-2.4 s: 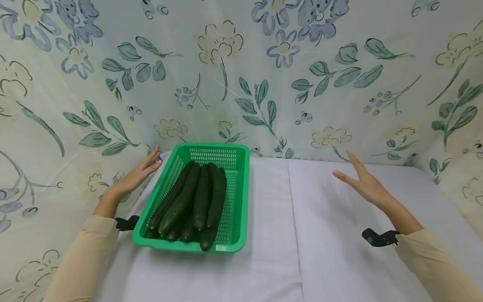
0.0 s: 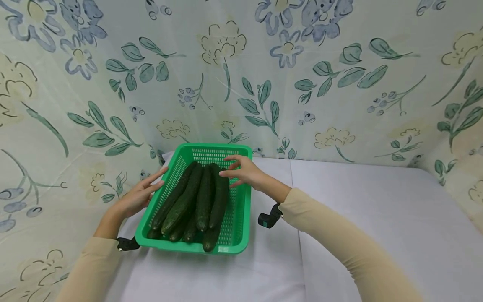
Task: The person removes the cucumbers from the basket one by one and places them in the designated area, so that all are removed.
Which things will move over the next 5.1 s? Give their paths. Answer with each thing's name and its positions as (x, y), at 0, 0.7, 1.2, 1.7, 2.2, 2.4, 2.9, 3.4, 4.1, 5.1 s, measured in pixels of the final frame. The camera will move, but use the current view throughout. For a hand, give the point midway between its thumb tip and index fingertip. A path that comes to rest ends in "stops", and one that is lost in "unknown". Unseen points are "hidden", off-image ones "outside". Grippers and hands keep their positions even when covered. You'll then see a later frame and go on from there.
slender curved dark green cucumber: (221, 198) (221, 198) (220, 199) (221, 197) (224, 188) (227, 186) (240, 188) (257, 186) (267, 191) (270, 202)
right hand: (226, 166) (220, 177) (220, 179) (219, 180) (225, 172) (228, 170) (241, 172) (259, 171) (269, 178) (272, 190)

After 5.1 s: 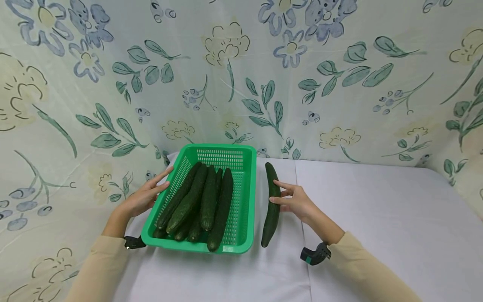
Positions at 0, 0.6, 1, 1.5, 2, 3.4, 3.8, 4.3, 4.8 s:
slender curved dark green cucumber: (274, 202) (275, 206) (275, 208) (274, 210) (275, 211) (271, 239) stops
right hand: (276, 190) (276, 193) (276, 196) (274, 198) (276, 199) (271, 166) (253, 159) (234, 166) (223, 177)

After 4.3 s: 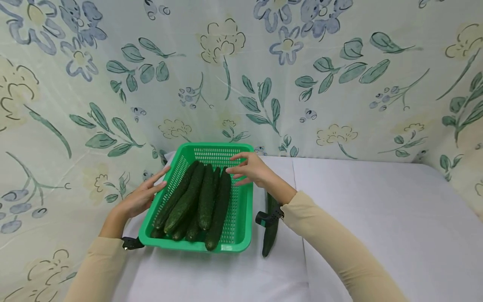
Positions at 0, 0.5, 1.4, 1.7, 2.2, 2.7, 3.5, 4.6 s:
right hand: (232, 165) (221, 175) (221, 183) (221, 185) (221, 189) (220, 192) (219, 187) (223, 181)

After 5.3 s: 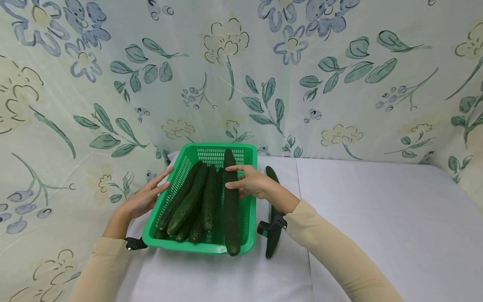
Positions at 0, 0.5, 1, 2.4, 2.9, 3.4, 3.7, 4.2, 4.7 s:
long bumpy dark green cucumber: (232, 200) (245, 193) (261, 191) (302, 202) (304, 208) (304, 210) stops
right hand: (229, 177) (242, 167) (259, 164) (301, 180) (302, 185) (301, 189) (300, 191) stops

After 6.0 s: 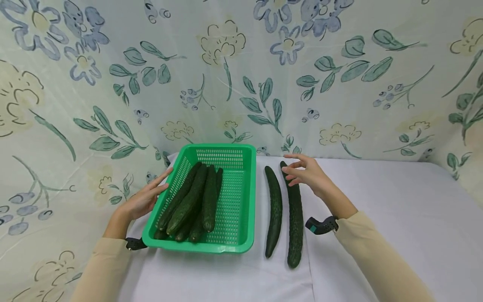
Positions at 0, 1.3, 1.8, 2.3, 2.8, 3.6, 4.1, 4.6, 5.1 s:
straight dark green cucumber: (209, 198) (209, 198) (209, 198) (210, 198) (210, 198) (214, 195) (214, 195) (219, 190) (231, 186)
right hand: (288, 162) (218, 170) (211, 179) (208, 183) (209, 183) (212, 179) (213, 178) (219, 172) (232, 166)

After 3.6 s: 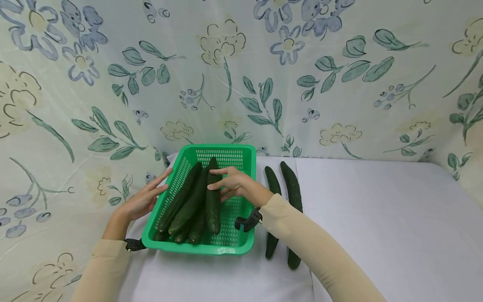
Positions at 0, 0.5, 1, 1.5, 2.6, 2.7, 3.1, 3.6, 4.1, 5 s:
straight dark green cucumber: (214, 195) (214, 195) (219, 191) (231, 187) (273, 192) (277, 193) (292, 195) (308, 202) (314, 209) (318, 215)
right hand: (212, 180) (213, 179) (219, 172) (231, 167) (276, 172) (280, 172) (295, 176) (310, 184) (315, 192) (318, 200)

